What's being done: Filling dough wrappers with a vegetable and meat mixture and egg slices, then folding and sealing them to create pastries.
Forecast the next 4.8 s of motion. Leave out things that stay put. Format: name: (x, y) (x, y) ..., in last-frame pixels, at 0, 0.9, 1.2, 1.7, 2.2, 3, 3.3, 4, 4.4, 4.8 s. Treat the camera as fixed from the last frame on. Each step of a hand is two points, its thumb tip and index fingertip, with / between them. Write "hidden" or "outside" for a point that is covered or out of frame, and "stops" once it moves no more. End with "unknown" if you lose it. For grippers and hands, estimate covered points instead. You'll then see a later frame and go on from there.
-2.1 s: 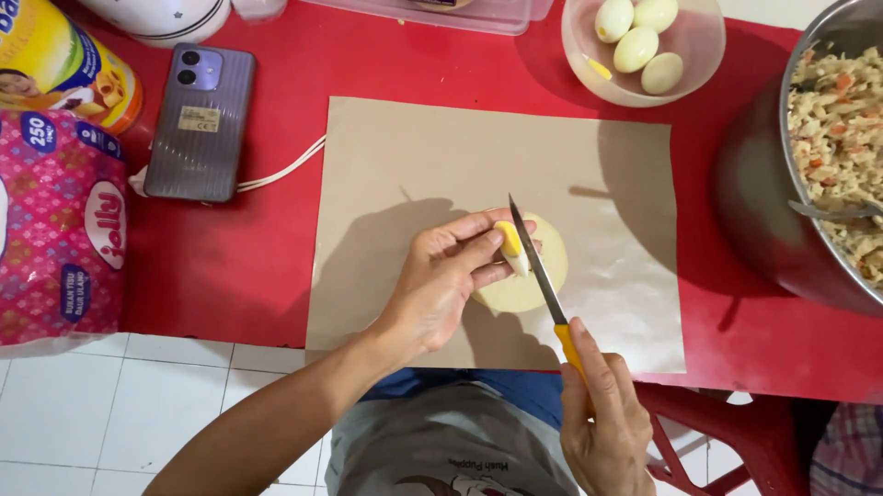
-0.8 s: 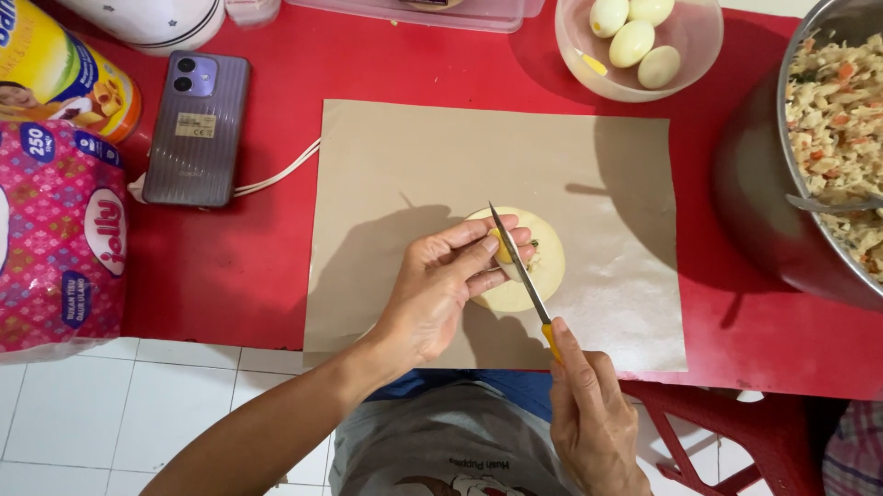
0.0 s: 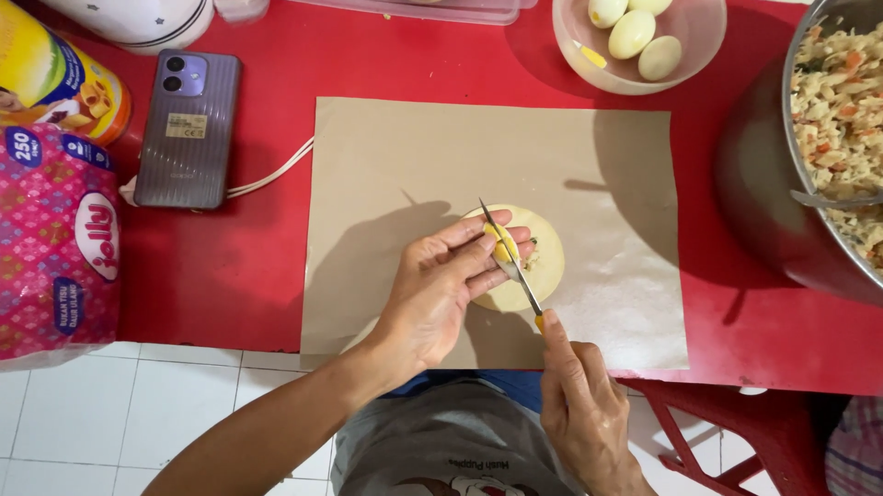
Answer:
yellow-handled knife: (534, 304) (528, 304) (541, 305) (560, 292) (569, 281) (568, 281) (567, 280) (582, 270) (637, 137) (683, 2)
boiled egg wedge: (498, 249) (478, 273) (480, 286) (482, 290) (471, 295) (489, 297) (489, 301) (486, 301) (499, 261) (589, 55)
boiled egg slice: (510, 247) (493, 261) (501, 269) (509, 267) hidden hidden hidden (516, 264) stops
left hand: (494, 236)/(511, 220) (466, 260)/(486, 238) (472, 276)/(494, 258) (477, 287)/(492, 266) (467, 286)/(484, 265) (486, 287)/(507, 267) (486, 287)/(507, 271) (482, 293)/(506, 272) (491, 244)/(520, 231) (614, 14)/(625, 11)
right hand: (559, 354)/(552, 320) (567, 350)/(554, 322) (589, 329)/(569, 312) (608, 324)/(589, 293) (611, 301)/(585, 270) (616, 290)/(591, 289) (619, 291)/(591, 292) (633, 292)/(613, 289) (664, 198)/(671, 167) (688, 83)/(703, 29)

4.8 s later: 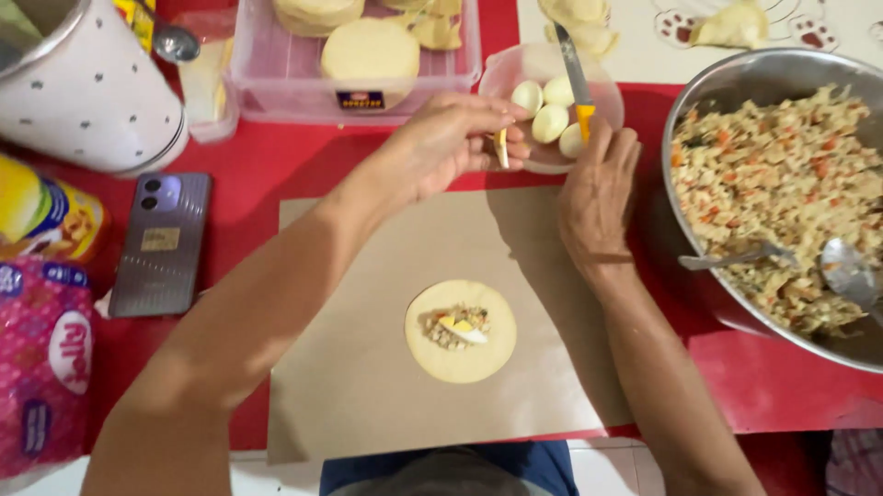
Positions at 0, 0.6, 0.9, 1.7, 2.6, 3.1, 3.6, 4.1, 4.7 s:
yellow-handled knife: (581, 94) (607, 70) (608, 69) (575, 162) stops
boiled egg wedge: (502, 146) (538, 102) (526, 120) (534, 149) (541, 159) stops
left hand: (512, 117)/(525, 112) (529, 113)/(547, 107) (516, 127)/(531, 128) (529, 157)/(540, 162) (535, 150)/(559, 168) (536, 143)/(561, 149) (417, 291)/(434, 274) (448, 387)/(440, 374) (447, 368)/(455, 353)
right hand: (594, 157)/(594, 117) (580, 163)/(593, 114) (573, 188)/(589, 138) (573, 196)/(582, 146) (572, 193)/(577, 162) (585, 191)/(581, 150) (516, 295)/(505, 281) (466, 374)/(469, 371) (472, 363)/(472, 367)

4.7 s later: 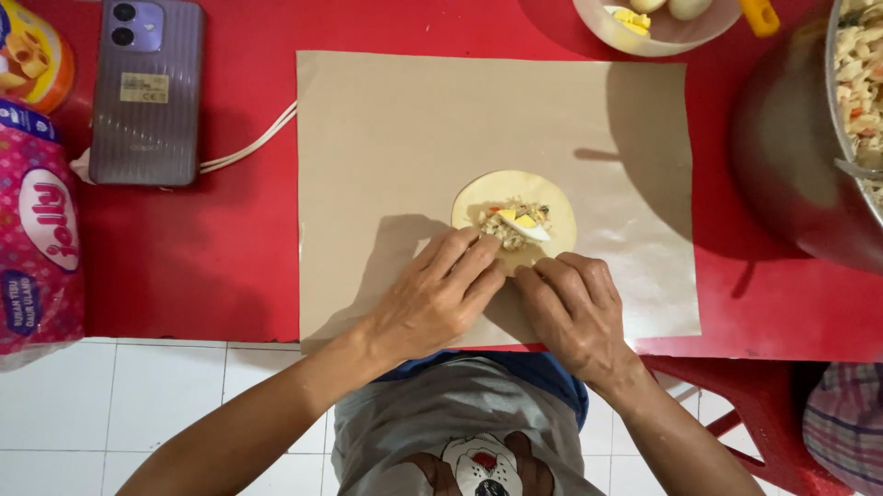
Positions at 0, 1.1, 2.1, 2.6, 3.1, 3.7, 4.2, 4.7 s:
round dough wrapper with filling: (513, 223) (516, 227) (520, 233) (523, 240) (528, 246) stops
boiled egg slice: (523, 225) (524, 223) (513, 238) (520, 241) (524, 247) hidden hidden hidden
left hand: (499, 276)/(506, 261) (507, 180)/(512, 191) (531, 209)/(533, 205) (528, 224)/(532, 219) (530, 237)/(535, 232) (530, 244)/(538, 231) (531, 244)/(538, 225) (533, 233)/(538, 228)
right hand: (523, 273)/(522, 277) (523, 263)/(524, 268) (522, 263)/(520, 265) (527, 257)/(525, 264) (536, 254)/(528, 260) (551, 237)/(543, 241) (540, 225)/(541, 219) (544, 243)/(550, 230)

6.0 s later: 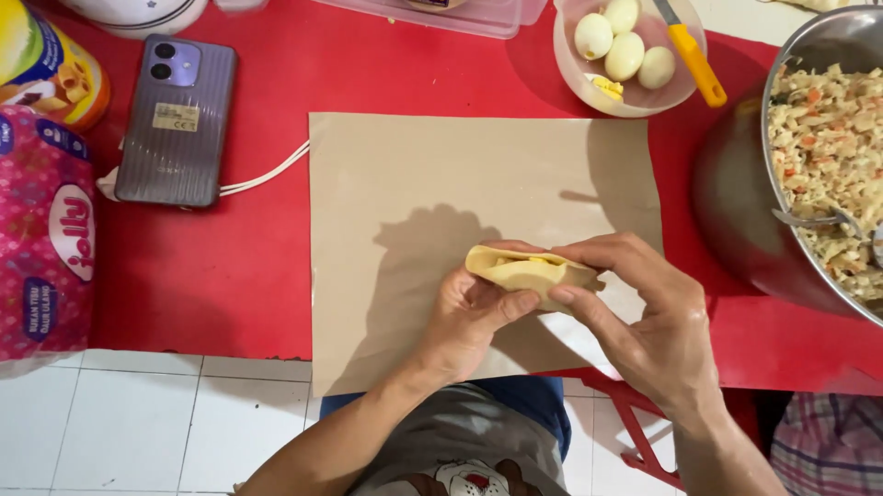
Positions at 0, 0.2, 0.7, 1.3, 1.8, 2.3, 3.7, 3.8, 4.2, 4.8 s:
round dough wrapper with filling: (533, 271) (539, 281) (544, 286) (544, 289) (547, 289) (524, 263) (536, 248) (537, 243) (533, 225) (564, 246)
left hand: (534, 297)/(536, 258) (542, 300)/(543, 260) (540, 298)/(550, 259) (541, 298)/(545, 272) (525, 278)/(531, 271) (494, 256)/(507, 237) (550, 264)/(528, 217) (552, 259)/(531, 212) (547, 240)/(520, 193) (561, 266)/(558, 221)
right hand: (553, 292)/(559, 256) (553, 282)/(560, 274) (558, 279)/(561, 274) (538, 287)/(538, 258) (534, 270)/(536, 259) (600, 284)/(601, 236) (583, 254)/(597, 235) (590, 247)/(597, 235) (588, 246)/(603, 231) (622, 249)/(616, 224)

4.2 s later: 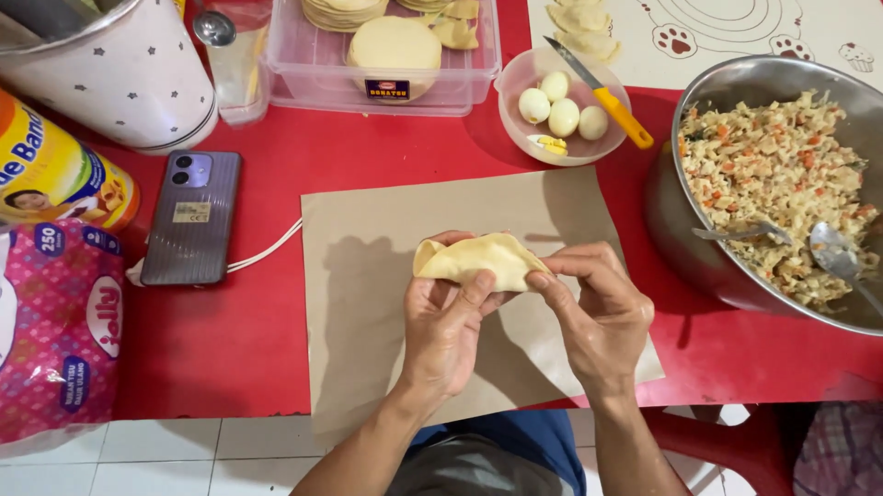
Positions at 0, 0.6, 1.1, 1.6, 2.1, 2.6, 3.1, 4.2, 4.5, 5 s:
round dough wrapper with filling: (481, 260) (505, 274) (503, 283) (493, 277) (492, 267) (490, 269) (481, 273) (474, 263) (472, 256) (475, 254)
left hand: (492, 271)/(469, 235) (504, 291)/(499, 254) (514, 303)/(498, 261) (459, 271)/(469, 274) (458, 267)/(461, 266) (469, 270)/(463, 264) (452, 270)/(455, 257) (471, 269)/(446, 244) (463, 265)/(434, 237) (466, 258)/(442, 236)
right hand: (531, 273)/(542, 259) (549, 270)/(544, 251) (484, 288)/(480, 272) (476, 269)/(471, 261) (476, 262)/(479, 255) (479, 254)/(493, 258) (540, 236)/(524, 222) (507, 262)/(515, 245) (537, 254)/(528, 236) (505, 269)/(520, 245)

